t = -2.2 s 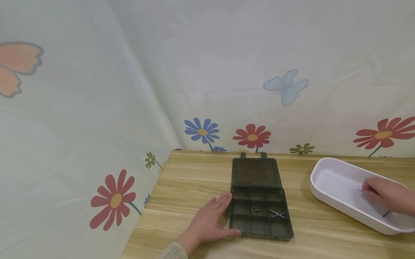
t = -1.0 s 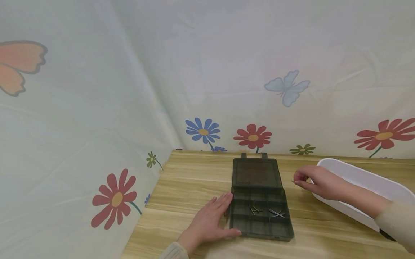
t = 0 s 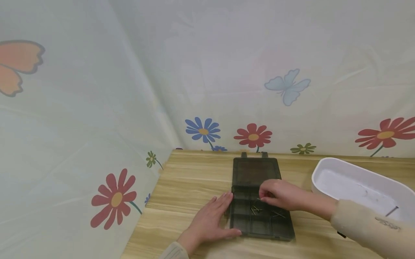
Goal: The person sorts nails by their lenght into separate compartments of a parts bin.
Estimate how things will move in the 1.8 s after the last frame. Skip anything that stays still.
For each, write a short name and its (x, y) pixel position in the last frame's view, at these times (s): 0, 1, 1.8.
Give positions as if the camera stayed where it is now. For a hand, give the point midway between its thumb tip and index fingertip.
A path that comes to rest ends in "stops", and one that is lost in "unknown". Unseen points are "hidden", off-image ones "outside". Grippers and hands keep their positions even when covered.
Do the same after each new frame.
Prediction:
short nail: (259, 199) (257, 208) (257, 208)
right hand: (256, 198) (262, 195) (295, 189)

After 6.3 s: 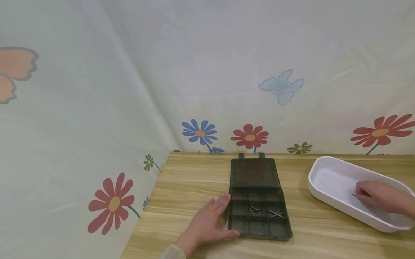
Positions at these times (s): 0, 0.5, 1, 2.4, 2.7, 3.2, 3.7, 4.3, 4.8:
long nail: (356, 195) (344, 184) (319, 179) (274, 206) hidden hidden hidden hidden hidden
right hand: (349, 194) (332, 182) (309, 177) (269, 203) (272, 200) (289, 181) (296, 162) (279, 166) (269, 168)

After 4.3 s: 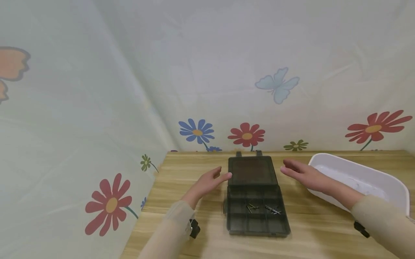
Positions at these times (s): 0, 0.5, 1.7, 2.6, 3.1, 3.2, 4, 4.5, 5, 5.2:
dark plastic parts bin with hinged lid: (255, 193) (255, 193) (254, 191) (255, 188) (255, 193) (255, 194) (258, 205) (258, 207) stops
left hand: (222, 169) (224, 169) (226, 167) (220, 165) (219, 171) (219, 173) (223, 202) (226, 210) stops
right hand: (276, 164) (267, 166) (267, 163) (273, 163) (277, 172) (279, 175) (284, 206) (283, 219) (282, 222) (280, 217)

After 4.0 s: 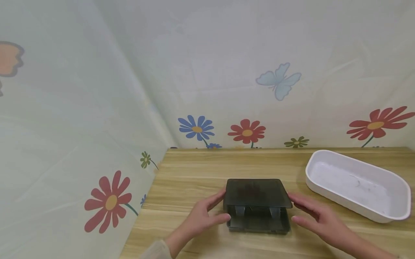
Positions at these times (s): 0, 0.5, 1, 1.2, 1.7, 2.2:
left hand: (223, 199) (226, 208) stops
right hand: (284, 204) (283, 217) (282, 219) (280, 215) (263, 214) (262, 217)

